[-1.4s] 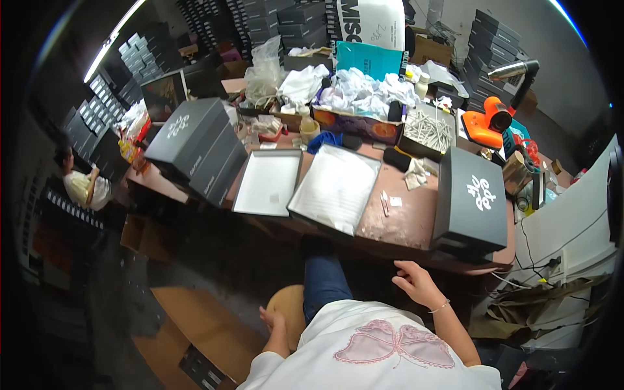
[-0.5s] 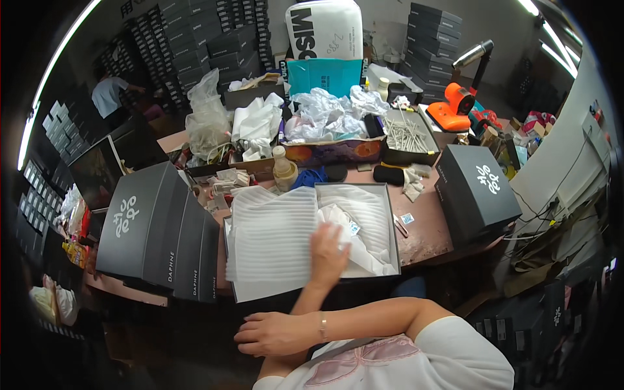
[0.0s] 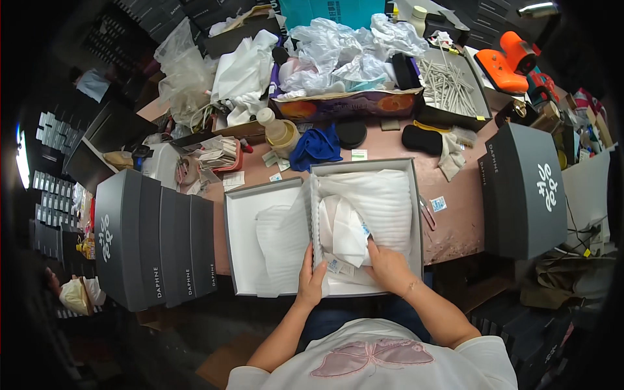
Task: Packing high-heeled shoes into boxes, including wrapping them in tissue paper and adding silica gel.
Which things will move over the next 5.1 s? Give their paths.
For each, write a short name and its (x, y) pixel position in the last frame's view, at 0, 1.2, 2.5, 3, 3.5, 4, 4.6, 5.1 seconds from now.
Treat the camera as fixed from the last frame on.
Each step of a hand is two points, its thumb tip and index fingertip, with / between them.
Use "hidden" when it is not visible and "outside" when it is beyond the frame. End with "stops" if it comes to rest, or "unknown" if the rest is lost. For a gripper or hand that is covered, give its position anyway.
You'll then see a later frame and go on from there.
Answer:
ribbed white foam sheet: (317, 226) (296, 231) (274, 259) (356, 236) stops
beige high-heeled shoe: (343, 229) (402, 234) (365, 263) (354, 236) (399, 235) (325, 255) (302, 254) (320, 286)
white tissue shoe wrap: (345, 230) (390, 226) (353, 271) (303, 241) (236, 192) (236, 233) stops
crumpled paper wad: hidden hidden hidden hidden hidden hidden (302, 245) (315, 266)
shoe support stick: hidden hidden hidden hidden (409, 227) (353, 259) (421, 135) hidden
left hand: (325, 260)/(313, 240) (351, 238)/(348, 222) (298, 243)/(311, 200) (284, 231)/(304, 213) (168, 207)/(178, 181) (291, 276)/(311, 234) (264, 240)/(318, 231) (294, 285)/(323, 262)
right hand: (368, 269)/(371, 240) (436, 254)/(432, 235) (356, 244)/(330, 250) (390, 290)/(395, 241) (437, 255)/(426, 230) (379, 293)/(371, 261) (430, 155)/(439, 142) (326, 283)/(326, 272)

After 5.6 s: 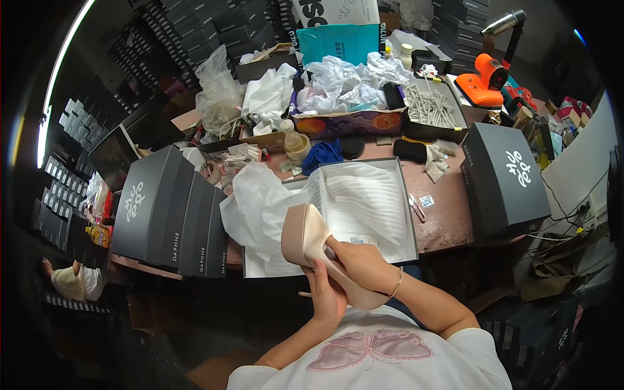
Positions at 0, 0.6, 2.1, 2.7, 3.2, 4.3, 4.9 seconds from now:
beige high-heeled shoe: (322, 255) (310, 254) (307, 273) (307, 274) (318, 295) (323, 307) (316, 290)
crumpled paper wad: (330, 252) (359, 238) (354, 234) stops
white toe insert: hidden (346, 235) (341, 219) stops
left hand: (312, 261)/(315, 246) (291, 247)/(312, 239) (300, 310)/(271, 240) (297, 293)/(282, 237) (285, 272)/(292, 262) (295, 265)/(299, 273) (281, 290)/(304, 274)
right hand: (327, 263)/(327, 243) (353, 246)/(355, 233) (342, 272)/(314, 233) (347, 288)/(318, 247) (317, 315)/(315, 296) (324, 308)/(317, 294) (323, 303)/(315, 288)

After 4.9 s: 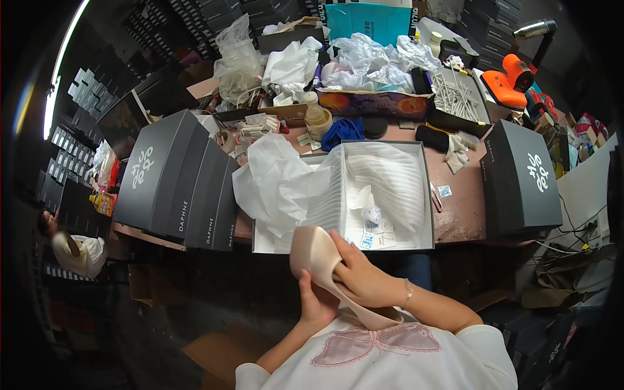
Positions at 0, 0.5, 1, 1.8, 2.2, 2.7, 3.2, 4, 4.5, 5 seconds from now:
ribbed white foam sheet: (372, 183) (372, 183) (372, 183) (372, 183) (372, 183) (372, 183) (372, 183) (372, 183) (372, 183) (438, 164)
beige high-heeled shoe: (330, 271) (321, 255) (334, 251) (328, 256) (323, 253) (334, 281) (339, 273) (324, 245) (318, 243) (288, 185)
crumpled paper wad: (371, 215) (371, 215) (371, 215) (371, 215) (371, 215) (371, 215) (371, 215) (327, 239) hidden hidden
white toe insert: (362, 199) (367, 194) (343, 244) (326, 240) (319, 238) hidden hidden hidden hidden hidden
left hand: (293, 268)/(317, 253) (282, 234)/(328, 234) (296, 227)/(333, 220) (298, 245)/(328, 237) (293, 238)/(329, 232) (302, 254)/(324, 243) (321, 257)/(338, 246) (310, 242)/(335, 237) (299, 227)/(332, 230) (368, 208)/(352, 186)
right hand: (336, 285)/(329, 269) (374, 199)/(372, 196) (367, 248)/(358, 227) (328, 257)/(329, 247) (377, 235)/(381, 228) (313, 249)/(298, 226) (317, 244)/(296, 214) (332, 259)/(329, 244) (330, 232)/(330, 179) (446, 183)/(444, 179)

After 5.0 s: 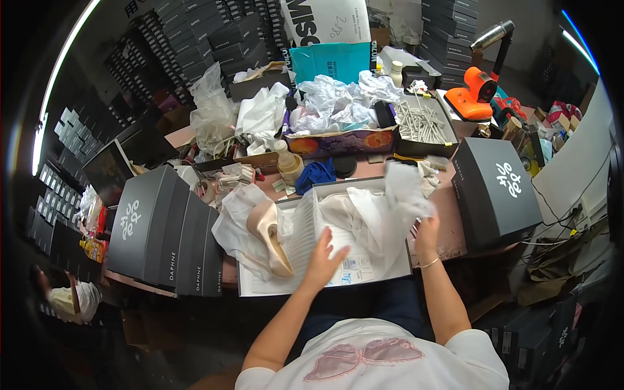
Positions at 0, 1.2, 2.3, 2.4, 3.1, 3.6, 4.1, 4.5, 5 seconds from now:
ribbed white foam sheet: (405, 195) (424, 221) stops
beige high-heeled shoe: (349, 214) (282, 198) (417, 203) (423, 198) (314, 239) (317, 235) (326, 270) (313, 263) (318, 272)
white tissue shoe wrap: (363, 219) (318, 237) (353, 214) (314, 197) (365, 233) stops
shoe support stick: hidden hidden (447, 195) (450, 188) (344, 251) (399, 152) hidden hidden hidden
left hand: (343, 246)/(326, 227) (292, 255)/(312, 240) (331, 238)/(334, 228) (285, 228)/(298, 222) (302, 244)/(323, 224) (288, 231)/(321, 223) (302, 260)/(325, 250) (277, 257)/(306, 246) (291, 265)/(310, 255)
right hand: (416, 211)/(413, 208) (347, 323)/(347, 314) (470, 192)/(455, 182) (484, 190)/(471, 182) (365, 277)/(363, 257) (406, 165)/(410, 155) (332, 257)/(332, 252) (368, 242)/(368, 239) (322, 269)/(325, 267)

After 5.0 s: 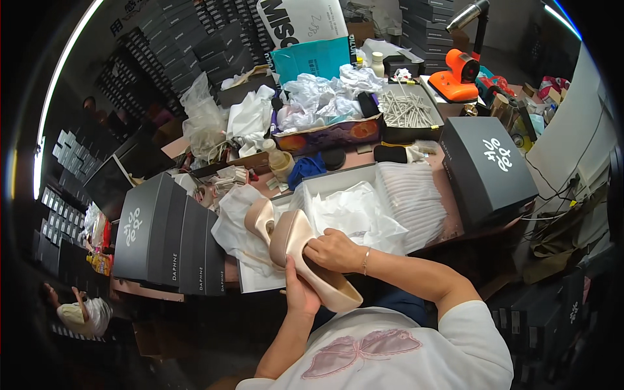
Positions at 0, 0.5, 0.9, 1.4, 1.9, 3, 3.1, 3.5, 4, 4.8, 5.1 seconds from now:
beige high-heeled shoe: (310, 261) (289, 241) (315, 271) (302, 275) (326, 302) (321, 301) (320, 298) (307, 279) (313, 272) stops
white toe insert: hidden hidden hidden (318, 236) (318, 236) (318, 236) (318, 236) (330, 231) (301, 271) (296, 260) (296, 261)
left hand: (283, 257)/(302, 246) (291, 265)/(298, 242) (309, 292)/(281, 257) (284, 274)/(282, 249) (290, 271)/(307, 268) (293, 298)/(316, 284) (287, 294)/(312, 280) (269, 267)/(306, 259) (276, 262)/(304, 251) (282, 267)/(315, 256) (280, 265)/(313, 254)
right hand: (315, 259)/(317, 256) (317, 225)/(307, 216) (323, 289)/(300, 242) (325, 271)/(305, 242) (320, 298)/(330, 292) (335, 314)/(323, 311) (336, 304)/(325, 297) (346, 231)/(346, 224) (338, 283)/(338, 280) (363, 227)/(364, 226) (357, 230)/(356, 225)

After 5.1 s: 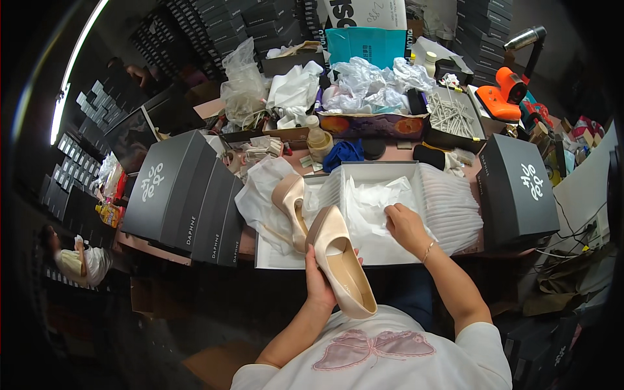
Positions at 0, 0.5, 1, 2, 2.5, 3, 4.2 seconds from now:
beige high-heeled shoe: (341, 261) (343, 269) (336, 264) (346, 261) (337, 260) (341, 263) (379, 223)
left hand: (308, 245)/(342, 240) (313, 255)/(336, 247) (308, 257)/(332, 246) (321, 256)/(344, 247) (305, 249)/(341, 242) (317, 249)/(344, 242) (283, 216)/(284, 210)
right hand: (390, 225)/(390, 220) (343, 248)/(329, 216) (348, 260)/(339, 221) (349, 253)/(338, 208) (387, 224)/(385, 217) (353, 252)/(348, 235) (392, 233)/(388, 224)

